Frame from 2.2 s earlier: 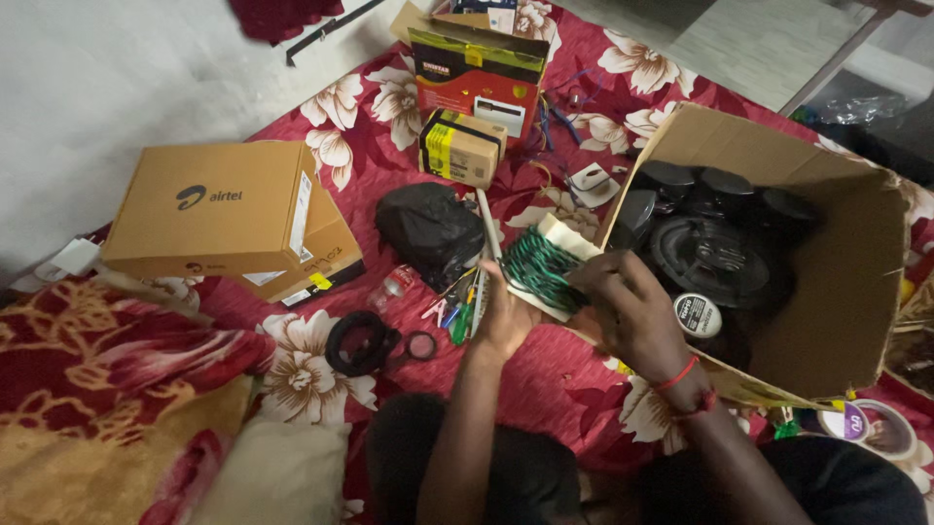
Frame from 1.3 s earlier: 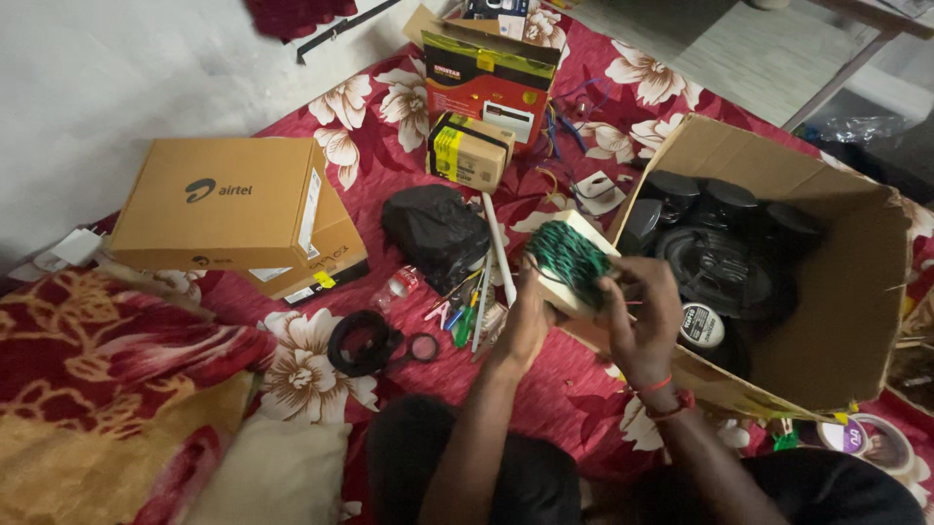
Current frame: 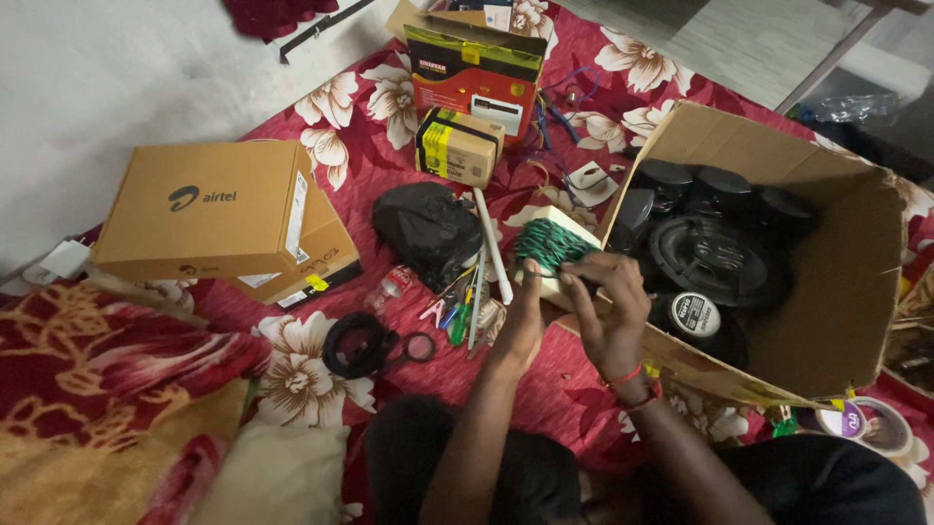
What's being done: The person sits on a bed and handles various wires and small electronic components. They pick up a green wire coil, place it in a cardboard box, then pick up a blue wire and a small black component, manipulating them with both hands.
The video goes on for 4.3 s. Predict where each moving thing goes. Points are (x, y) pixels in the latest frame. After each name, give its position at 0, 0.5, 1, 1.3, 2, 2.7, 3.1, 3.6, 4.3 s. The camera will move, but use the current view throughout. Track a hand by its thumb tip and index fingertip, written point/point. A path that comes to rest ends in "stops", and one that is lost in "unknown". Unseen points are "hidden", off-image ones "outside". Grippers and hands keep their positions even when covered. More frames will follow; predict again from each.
green wire coil wound on a white block: (553, 251) (545, 251) (538, 255) (534, 257) (523, 255) (535, 256) (533, 249) (525, 248) (523, 251)
left hand: (522, 267)/(558, 260) (544, 273)/(515, 264) (538, 268)/(517, 248) (537, 268)/(514, 243) (512, 263)/(517, 254) (517, 263)/(529, 245) (533, 267)/(508, 239) (542, 266)/(503, 243) (537, 270)/(504, 250)
right hand: (568, 278)/(572, 266) (562, 279)/(568, 257) (560, 282)/(559, 272) (556, 282)/(557, 268) (543, 307)/(538, 277) (563, 277)/(564, 269) (553, 279)/(559, 270) (552, 289)/(550, 274) (561, 287)/(553, 275)

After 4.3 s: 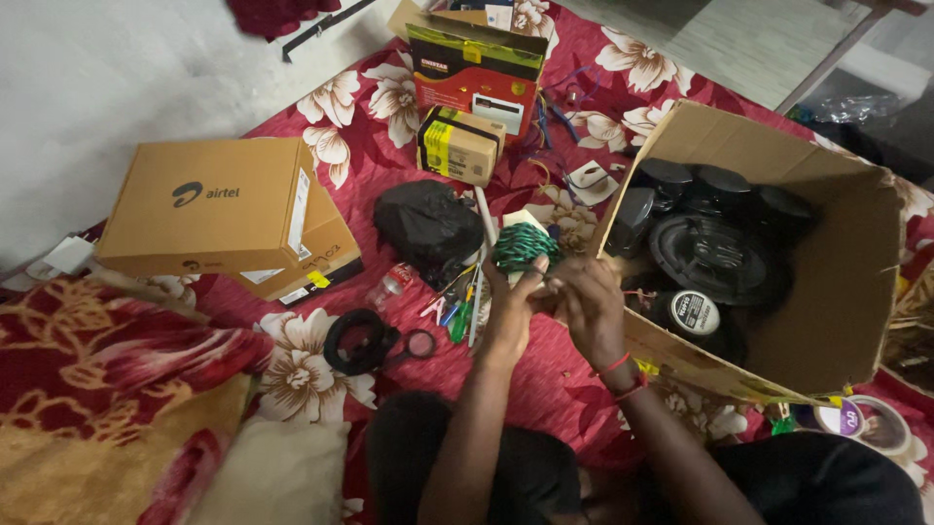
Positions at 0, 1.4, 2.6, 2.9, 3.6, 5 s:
green wire coil wound on a white block: (524, 248) (527, 265) (553, 265) stops
left hand: (538, 267)/(505, 247) (524, 304)/(514, 239) (551, 292)/(549, 251) (563, 291)/(543, 243) (574, 296)/(539, 243) (567, 316)/(563, 252)
right hand: (562, 284)/(554, 272) (546, 298)/(548, 291) (566, 267)/(581, 255) (576, 288)/(560, 272) (580, 277)/(588, 257) (618, 271)/(568, 252)

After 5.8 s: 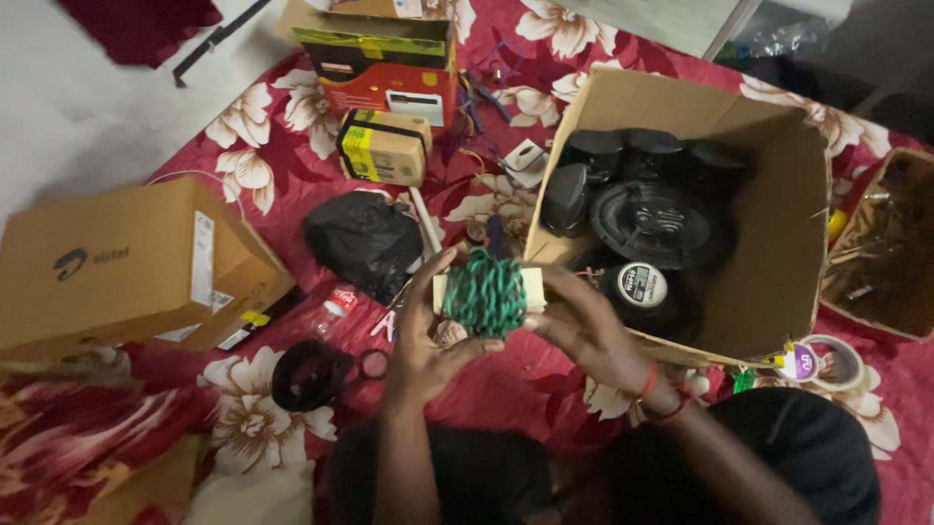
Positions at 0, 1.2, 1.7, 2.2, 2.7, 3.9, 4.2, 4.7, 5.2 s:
green wire coil wound on a white block: (487, 292) (577, 241) (564, 258) (577, 249) (569, 276) (542, 289) stops
left hand: (500, 346)/(448, 253) (572, 263)/(563, 213) (534, 341)/(565, 251) (537, 299)/(577, 218) (528, 336)/(556, 264) (565, 297)/(570, 263) (560, 264)/(557, 234) (424, 276)/(421, 262) (410, 275)/(398, 257)
right hand: (527, 326)/(518, 270) (566, 283)/(553, 263) (598, 276)/(557, 256) (572, 350)/(541, 337) (582, 293)/(576, 270) (577, 303)/(561, 268) (594, 270)/(579, 258) (505, 168)/(504, 162) (514, 173)/(522, 159)

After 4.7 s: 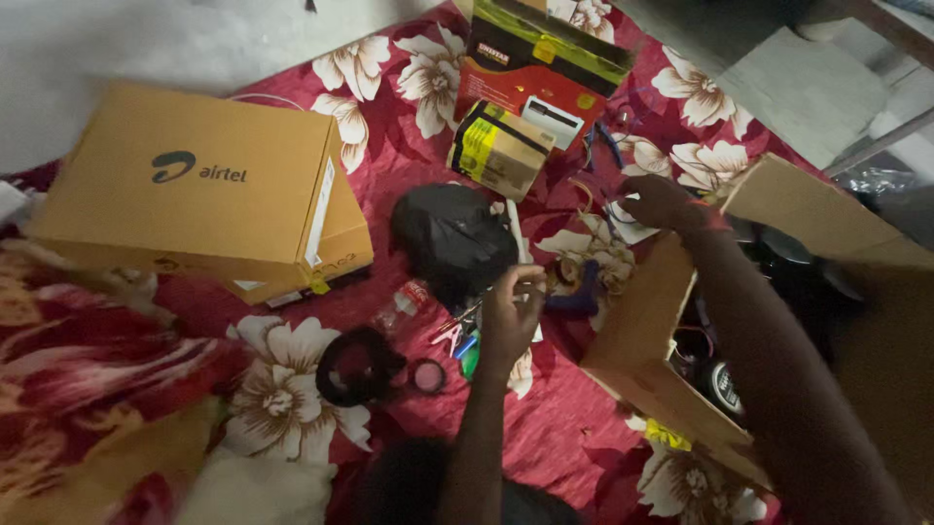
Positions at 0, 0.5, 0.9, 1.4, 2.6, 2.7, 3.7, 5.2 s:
blue wire with white plug: (606, 160) (606, 160) (627, 167) (581, 203) (567, 303) (648, 276) (531, 293) (572, 355)
left hand: (541, 287)/(540, 273) (533, 284)/(523, 263) (539, 278)/(527, 255) (554, 278)/(527, 236) (516, 290)/(489, 252) (606, 330)/(588, 279) (308, 302)/(307, 271) (592, 322)/(584, 309)
right hand: (623, 196)/(621, 189) (622, 202)/(633, 189) (639, 210)/(659, 204) (639, 118)/(631, 128) (758, 206)/(728, 185) (689, 240)/(659, 218) (698, 284)/(694, 272) (598, 328)/(602, 302)

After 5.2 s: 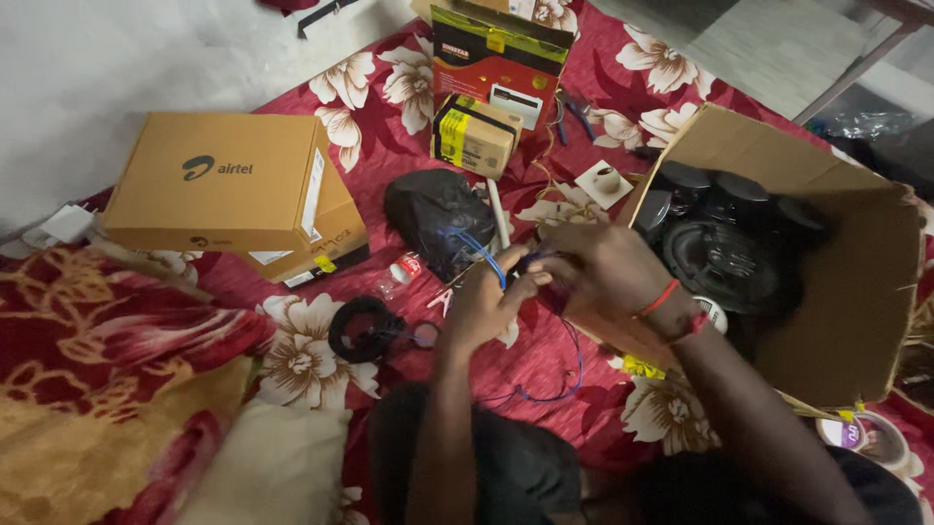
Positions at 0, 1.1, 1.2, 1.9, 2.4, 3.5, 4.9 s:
blue wire with white plug: (504, 274) (472, 248) (472, 247) (380, 223) (422, 294) (511, 268) (560, 252)
left hand: (541, 274)/(537, 266) (498, 265)/(488, 234) (484, 246)/(492, 245) (225, 316)/(234, 312) (470, 317)/(430, 289) (533, 252)/(540, 234) (558, 261)/(567, 256)
right hand: (545, 277)/(547, 254) (508, 243)/(507, 234) (516, 228)/(529, 223) (642, 72)/(652, 65) (661, 94)/(657, 85) (485, 367)/(469, 351) (579, 231)/(564, 226)

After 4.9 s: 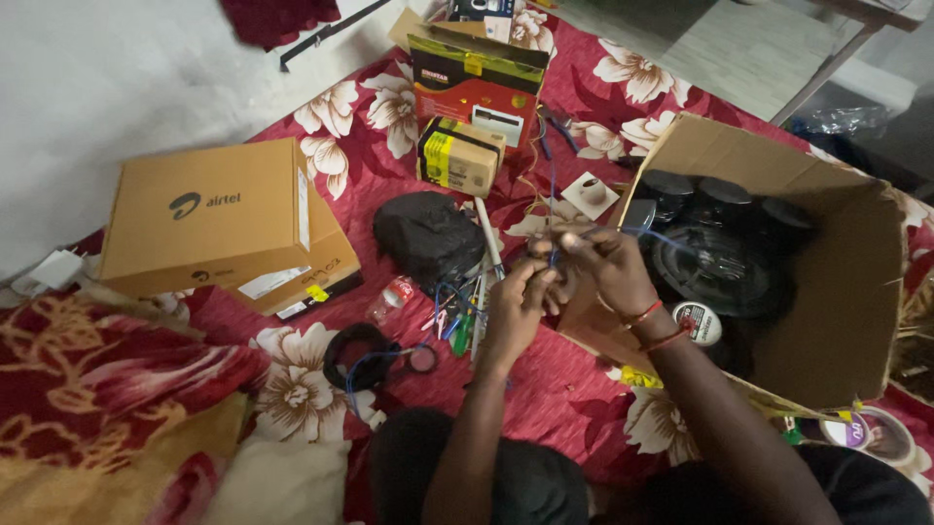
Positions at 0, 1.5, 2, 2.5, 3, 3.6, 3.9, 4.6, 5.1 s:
blue wire with white plug: (552, 262) (439, 261) (510, 265) (536, 274) (542, 271) (538, 269) (541, 271) (530, 267) (540, 273)
small black tape roll: (529, 249) (529, 249) (562, 273) (572, 293) (570, 290) (567, 289) (566, 290) (564, 288) (566, 300)
left hand: (550, 272)/(558, 266) (455, 262)/(451, 257) (556, 280)/(554, 259) (572, 295)/(559, 271) (571, 294)/(556, 278) (573, 289)/(555, 271) (574, 291)/(557, 273) (563, 286)/(543, 271) (566, 292)/(556, 273)
right hand: (569, 241)/(553, 237) (524, 245)/(535, 236) (571, 289)/(573, 268) (603, 304)/(593, 284) (601, 300)/(599, 287) (605, 299)/(597, 279) (597, 298)/(595, 281) (601, 336)/(596, 347) (594, 296)/(595, 284)

